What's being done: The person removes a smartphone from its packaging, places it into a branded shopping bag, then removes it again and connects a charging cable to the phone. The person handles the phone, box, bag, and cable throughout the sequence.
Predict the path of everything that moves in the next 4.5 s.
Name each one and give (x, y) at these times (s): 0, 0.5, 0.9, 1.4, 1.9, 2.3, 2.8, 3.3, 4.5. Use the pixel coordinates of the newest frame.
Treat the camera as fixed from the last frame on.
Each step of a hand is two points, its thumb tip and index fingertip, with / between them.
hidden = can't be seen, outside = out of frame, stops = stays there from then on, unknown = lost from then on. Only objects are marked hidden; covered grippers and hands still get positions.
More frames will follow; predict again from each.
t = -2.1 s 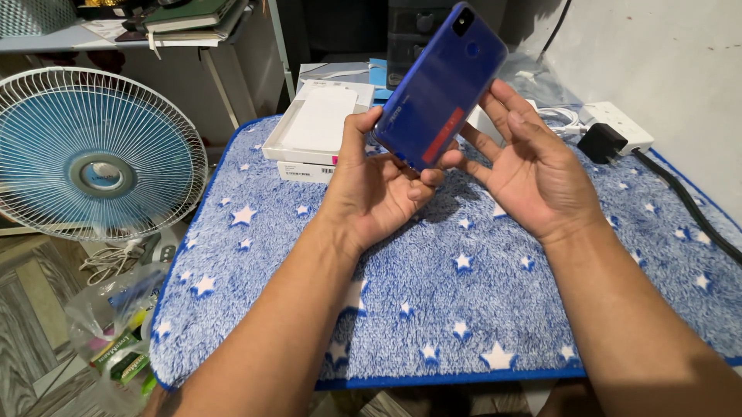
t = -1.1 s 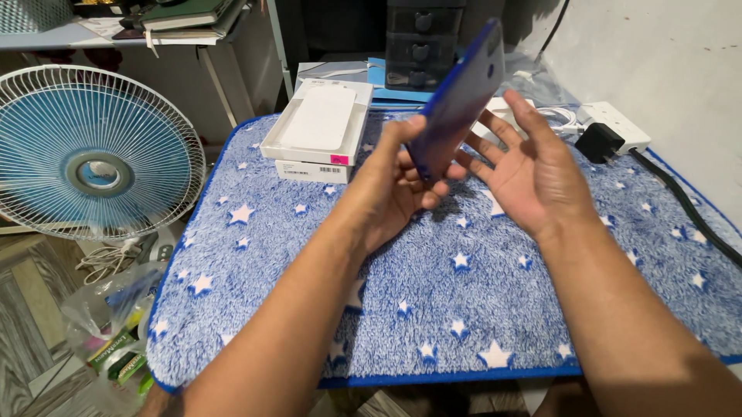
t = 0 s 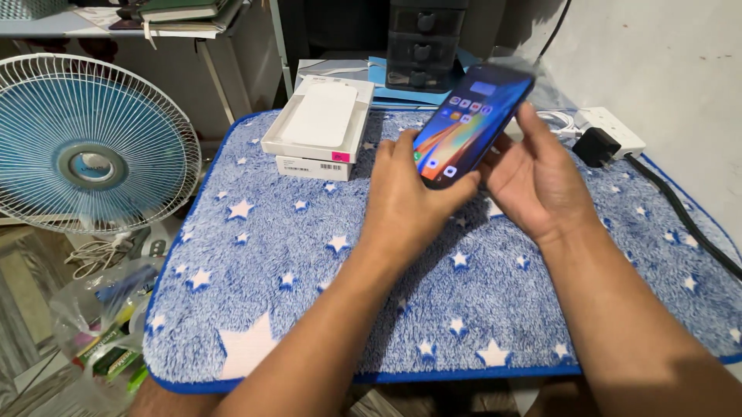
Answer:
blue smartphone: (473, 125) (469, 138) (489, 135) (486, 132) (491, 128) (490, 126) (488, 128) (484, 127) (443, 114)
left hand: (475, 178)/(413, 128) (466, 205)/(408, 133) (479, 192)/(450, 179) (473, 174)/(441, 204) (446, 149)/(416, 150) (447, 146)/(410, 155) (442, 145)/(422, 159) (436, 165)/(401, 147) (400, 151)/(406, 153)
right hand: (526, 102)/(493, 94) (532, 108)/(496, 107) (565, 100)/(509, 97) (554, 93)/(510, 103) (563, 98)/(545, 104) (558, 97)/(537, 104) (554, 99)/(538, 105) (559, 102)/(534, 96) (476, 137)/(449, 121)

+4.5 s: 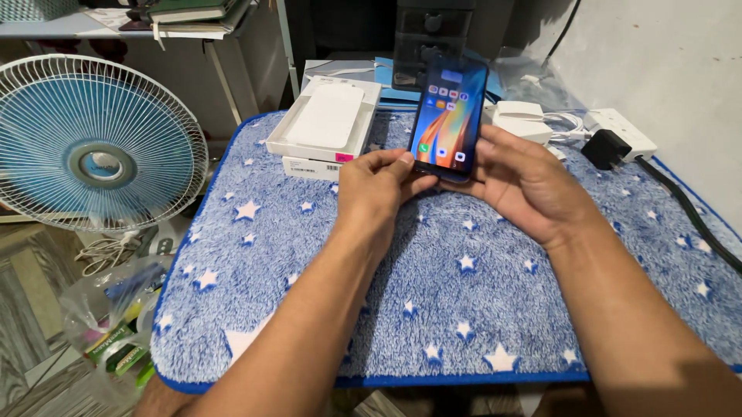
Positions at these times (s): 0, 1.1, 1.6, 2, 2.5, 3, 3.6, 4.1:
blue smartphone: (449, 116) (447, 115) (444, 124) (445, 147) (444, 154) (445, 160) stops
small black drawer organizer: (430, 35) (430, 35) (430, 35) (430, 35) (430, 35) (430, 35) (430, 35) (426, 12)
left hand: (406, 153)/(411, 155) (409, 154)/(414, 158) (412, 152)/(416, 159) (424, 154)/(416, 177) (482, 210)/(410, 146) (455, 107)/(424, 107) (422, 57)/(408, 58) (408, 4)/(381, 18)
right hand: (483, 140)/(456, 123) (469, 169)/(460, 120) (474, 164)/(455, 133) (488, 154)/(462, 147) (497, 187)/(485, 175) (505, 137)/(496, 135) (505, 94)/(504, 75) (507, 101)/(503, 85)

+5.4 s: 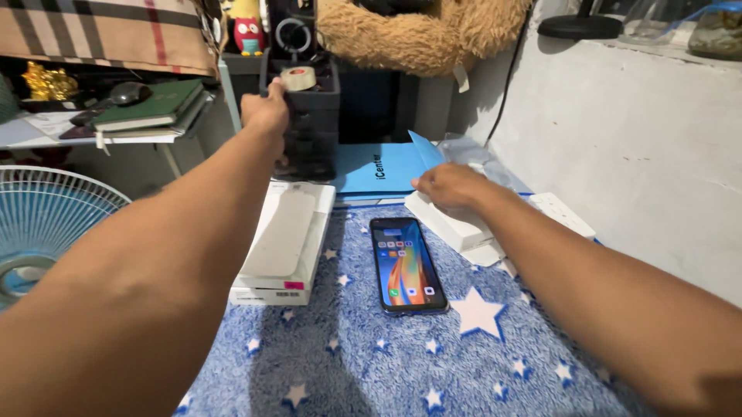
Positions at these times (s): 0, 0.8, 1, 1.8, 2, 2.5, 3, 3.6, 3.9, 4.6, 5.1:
blue iCenter paper bag: (383, 168) (411, 151) (420, 167) (448, 141) (488, 77) (469, 77) (430, 109) (402, 112) (456, 127) (458, 126) (433, 149)
small black drawer organizer: (304, 122) (293, 123) (294, 124) (282, 128) (286, 128) (308, 130) (281, 171) stops
left hand: (279, 77)/(266, 97) (267, 85)/(261, 109) (268, 85)/(261, 108) (249, 88)/(240, 113) (256, 88)/(249, 114) (282, 89)/(270, 112) (441, 153)/(398, 131) (347, 148)/(347, 136) (346, 155)/(351, 140) (358, 144)/(348, 125) (377, 153)/(330, 152)
right hand: (412, 182)/(422, 190) (469, 120)/(471, 100) (462, 152)/(478, 140) (534, 144)/(531, 146) (530, 135)/(527, 137) (501, 134)/(491, 143) (452, 173)/(453, 176) (454, 165)/(469, 149) (602, 46)/(610, 44) (511, 158)/(533, 105) (470, 179)/(499, 131)

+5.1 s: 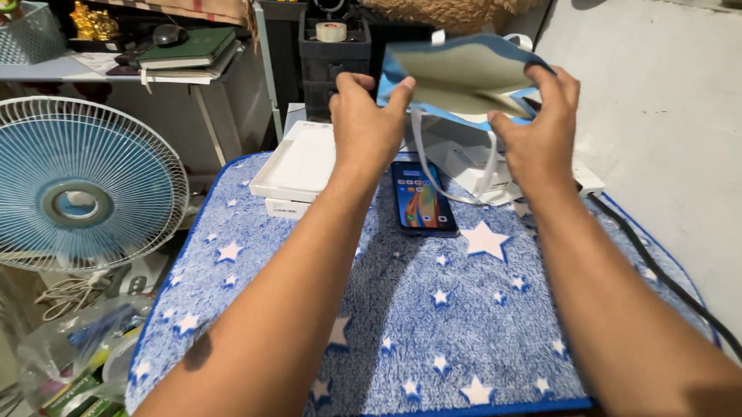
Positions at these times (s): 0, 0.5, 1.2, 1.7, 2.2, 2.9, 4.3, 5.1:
white box tray with pink sticker: (297, 160) (297, 160) (297, 160) (297, 160) (297, 160) (297, 160) (297, 160) (317, 161)
blue iCenter paper bag: (461, 83) (457, 98) (470, 63) (523, 78) (540, 81) (520, 78) (452, 85) (434, 82)
left hand: (410, 83)/(365, 83) (411, 111)/(385, 89) (451, 59)/(429, 30) (489, 67)/(493, 38) (496, 56)/(506, 26) (474, 6)/(443, 8) (397, 66)/(379, 86) (358, 202)/(306, 163)
right hand: (492, 118)/(526, 70) (484, 130)/(520, 82) (534, 65)/(541, 45) (487, 71)/(492, 61) (481, 50)/(474, 35) (481, 81)/(458, 71) (529, 56)/outside (482, 21)/(486, 13)

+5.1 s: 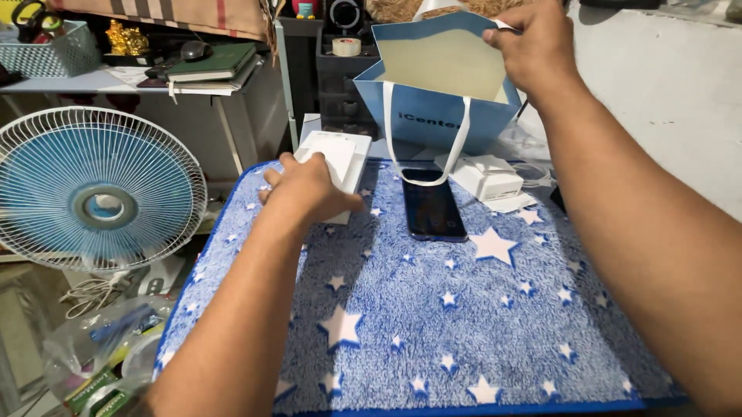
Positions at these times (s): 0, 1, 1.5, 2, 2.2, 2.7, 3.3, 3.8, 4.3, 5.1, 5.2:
white box tray with pink sticker: (328, 164) (426, 24) (448, 81) (465, 124) stops
white Galaxy A07 box: (336, 217) (336, 217) (336, 217) (336, 217) (328, 180) (317, 167) (421, 67) (420, 88) (418, 110) stops
small white cardboard insert: (489, 177) (489, 177) (489, 177) (489, 177) (489, 177) (489, 177) (489, 177) (489, 177) (489, 177) (467, 145) (464, 141)
blue iCenter paper bag: (441, 93) (456, 108) (434, 92) (434, 101) (433, 99) (433, 96) (460, 104) (432, 97) (423, 91) (437, 92) (435, 91)
left hand: (366, 205)/(317, 167) (515, 82)/(459, 60) (492, 133)/(466, 112) (361, 135)/(331, 122) (365, 204)/(325, 172) (341, 195)/(301, 161) (461, 73)/(400, 51) (438, 114)/(422, 95) (492, 122)/(485, 123) (538, 186)/(508, 169) (564, 169)/(522, 162)
right hand: (487, 35)/(491, 28) (486, 44)/(482, 47) (486, 47)/(480, 54) (482, 41)/(478, 51) (480, 40)/(477, 48) (482, 37)/(480, 43) (480, 38)/(477, 48) (484, 44)/(478, 52) (491, 39)/(487, 47) (493, 30)/(488, 41) (494, 33)/(491, 41)

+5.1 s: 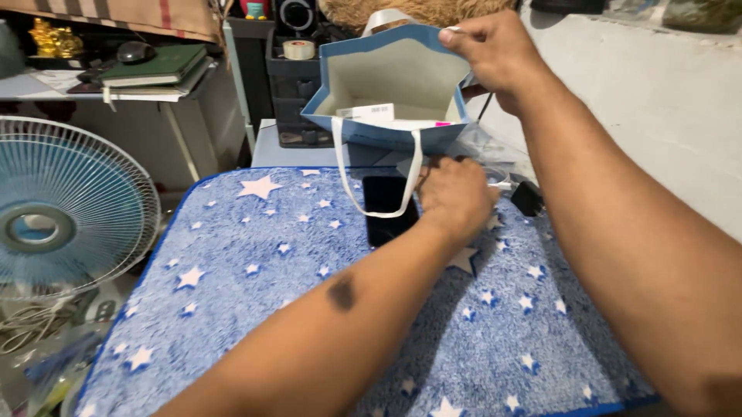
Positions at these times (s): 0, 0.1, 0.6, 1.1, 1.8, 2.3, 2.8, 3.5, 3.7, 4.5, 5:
small white cardboard insert: (425, 156) (422, 151) (410, 134) (411, 132) (412, 128) (412, 128) (412, 128) (412, 128) (412, 128) hidden hidden
translucent white phone sleeve: (437, 198) (437, 198) (437, 198) (437, 198) (433, 177) (433, 134) (435, 41) (395, 118) (395, 118) hidden hidden
blue iCenter paper bag: (390, 98) (388, 97) (388, 101) (389, 100) (388, 103) (388, 102) (425, 109) (398, 112) (393, 108) (394, 91) (399, 84)
left hand: (495, 191)/(465, 175) (515, 178)/(476, 171) (445, 113)/(429, 105) (428, 120)/(422, 119) (488, 224)/(481, 205) (480, 182)/(485, 174) (405, 15)/(396, 16) (387, 111)/(380, 97) (318, 103)/(299, 108) (304, 36)/(317, 66) (320, 4)/(332, 36)
right hand: (440, 35)/(437, 45) (443, 37)/(440, 45) (441, 45)/(439, 54) (441, 49)/(436, 61) (439, 46)/(440, 61) (438, 44)/(441, 57) (447, 53)/(443, 59) (443, 62)/(440, 70) (444, 55)/(441, 63) (461, 155)/(494, 97) (457, 90)/(457, 101)

